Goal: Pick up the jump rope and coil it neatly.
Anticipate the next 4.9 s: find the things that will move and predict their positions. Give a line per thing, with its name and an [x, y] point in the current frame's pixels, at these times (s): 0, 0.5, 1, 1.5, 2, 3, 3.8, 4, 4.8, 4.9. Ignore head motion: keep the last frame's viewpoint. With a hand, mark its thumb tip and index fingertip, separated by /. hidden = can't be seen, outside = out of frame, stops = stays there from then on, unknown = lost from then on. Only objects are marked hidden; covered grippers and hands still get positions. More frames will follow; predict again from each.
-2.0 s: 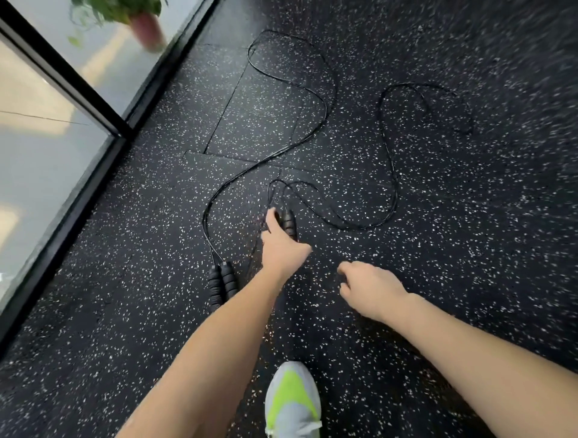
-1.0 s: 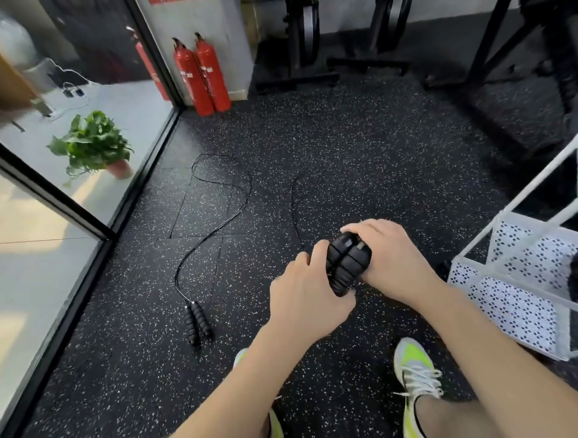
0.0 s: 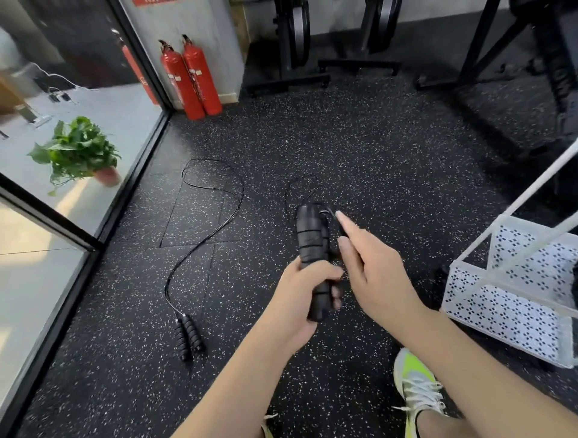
black jump rope: [315, 258] [271, 236] [294, 237] [328, 244] [327, 270] [321, 246] [309, 274] [319, 275] [299, 243] [297, 243]
left hand: [344, 272]/[338, 260] [301, 229]/[298, 217] [328, 237]/[321, 229] [331, 258]/[249, 186] [323, 284]/[320, 241] [315, 259]/[306, 251] [291, 288]/[303, 256] [291, 288]/[309, 252] [274, 258]/[279, 231] [272, 259]/[276, 232]
right hand: [343, 239]/[338, 210] [319, 264]/[312, 239] [334, 231]/[303, 259] [363, 211]/[363, 240] [336, 236]/[344, 259] [361, 221]/[338, 260] [329, 260]/[328, 257] [342, 250]/[332, 246] [300, 304]/[314, 315] [299, 301]/[316, 316]

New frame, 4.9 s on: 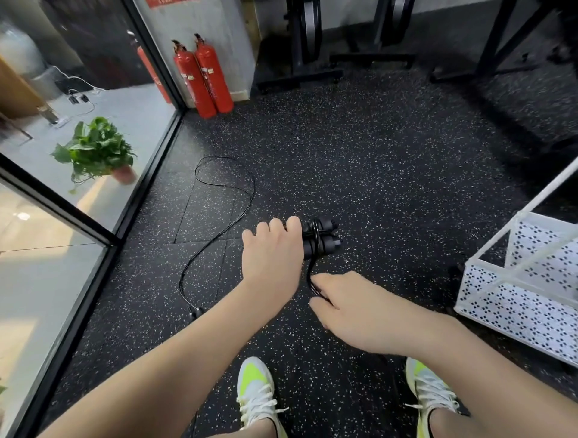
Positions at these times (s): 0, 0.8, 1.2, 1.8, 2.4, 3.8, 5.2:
black jump rope: [309, 238] [317, 264] [332, 273] [325, 227] [331, 268] [319, 221] [338, 242]
left hand: [284, 254]/[288, 228] [290, 268]/[300, 246] [301, 271]/[317, 244] [298, 238]/[301, 210] [299, 275]/[318, 247] [294, 238]/[304, 207] [311, 260]/[320, 228]
right hand: [311, 295]/[327, 310] [328, 267]/[331, 281] [347, 242]/[345, 242] [318, 280]/[315, 282] [337, 258]/[357, 248] [305, 287]/[302, 267] [335, 266]/[323, 279]

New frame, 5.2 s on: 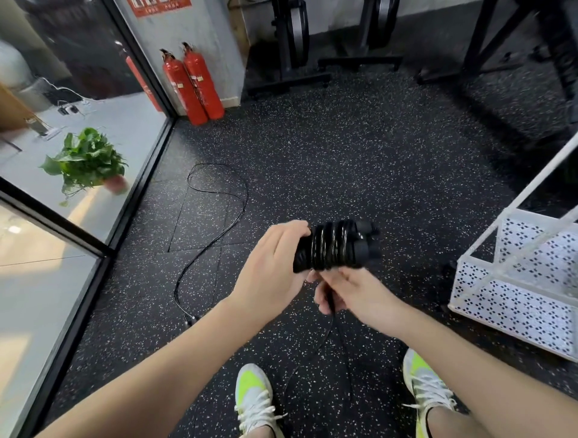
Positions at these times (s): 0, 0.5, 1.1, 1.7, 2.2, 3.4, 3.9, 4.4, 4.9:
black jump rope: [325, 247] [320, 248] [314, 270] [339, 289] [337, 260] [343, 293] [348, 291] [321, 229] [336, 221]
left hand: [300, 265]/[306, 233] [281, 273]/[301, 238] [296, 283]/[318, 244] [310, 295]/[330, 262] [314, 280]/[319, 237] [310, 293]/[322, 267] [315, 289]/[332, 256] [293, 246]/[297, 205] [339, 278]/[308, 209]
right hand: [323, 271]/[312, 284] [307, 280]/[316, 290] [317, 277]/[320, 276] [330, 270]/[330, 264] [344, 270]/[341, 281] [324, 274]/[323, 262] [332, 267]/[325, 261] [309, 267]/[297, 262] [326, 247]/[331, 269]

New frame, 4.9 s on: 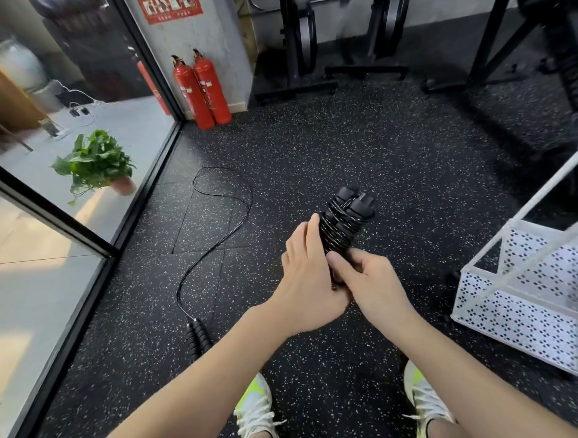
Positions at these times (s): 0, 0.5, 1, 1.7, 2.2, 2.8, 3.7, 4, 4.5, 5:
black jump rope: [340, 228] [341, 242] [319, 234] [310, 228] [315, 227] [307, 223] [321, 227] [327, 232] [320, 227] [331, 238]
left hand: [343, 285]/[314, 215] [346, 263]/[345, 209] [332, 246]/[318, 228] [304, 233]/[314, 227] [308, 230]/[319, 226] [310, 228]/[312, 228] [322, 233]/[325, 230] [334, 254]/[334, 233] [351, 277]/[330, 229] [356, 278]/[355, 246]
right hand: [330, 253]/[335, 275] [344, 271]/[344, 273] [345, 262]/[340, 240] [354, 243]/[340, 220] [341, 250]/[341, 237] [328, 269]/[327, 245] [336, 250]/[340, 245] [343, 247]/[346, 249] [342, 250]/[335, 243] [350, 264]/[345, 255]

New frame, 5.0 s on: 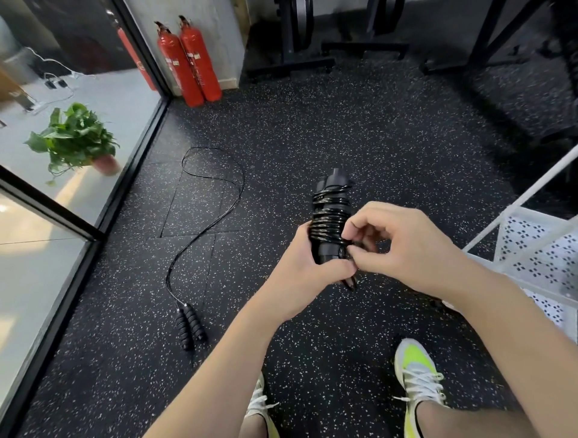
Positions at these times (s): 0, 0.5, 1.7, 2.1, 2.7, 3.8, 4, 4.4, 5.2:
left hand: [356, 267]/[356, 233] [356, 262]/[344, 231] [352, 271]/[363, 244] [354, 271]/[359, 241] [354, 264]/[352, 235] [345, 272]/[346, 234] [346, 266]/[342, 226] [345, 275]/[345, 232] [338, 222]/[353, 235]
right hand: [351, 252]/[347, 242] [356, 256]/[352, 246] [353, 251]/[342, 245] [349, 247]/[339, 241] [345, 244]/[339, 241] [340, 246]/[342, 246] [338, 243]/[336, 246] [335, 251]/[341, 256] [338, 249]/[346, 252]

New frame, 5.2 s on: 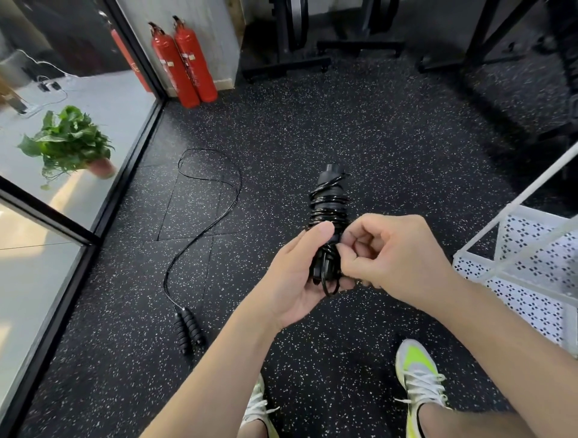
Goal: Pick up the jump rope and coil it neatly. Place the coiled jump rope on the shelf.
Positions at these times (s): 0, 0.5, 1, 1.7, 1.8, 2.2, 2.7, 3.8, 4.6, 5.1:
black jump rope: [328, 222] [321, 214] [325, 215] [317, 215] [322, 217] [324, 223] [333, 228] outside [576, 252] [577, 259]
left hand: [337, 225]/[353, 238] [332, 220]/[336, 222] [333, 217]/[345, 234] [327, 218]/[329, 232] [326, 222]/[332, 231] [329, 225]/[339, 233] [338, 232]/[346, 232] outside/[565, 260] [572, 286]/[551, 238] [577, 290]/[553, 244]
right hand: [338, 253]/[346, 257] [327, 267]/[344, 248] [333, 250]/[352, 250] [332, 238]/[340, 254] [335, 243]/[341, 249] [334, 251]/[340, 252] [364, 220]/[369, 224] outside outside outside

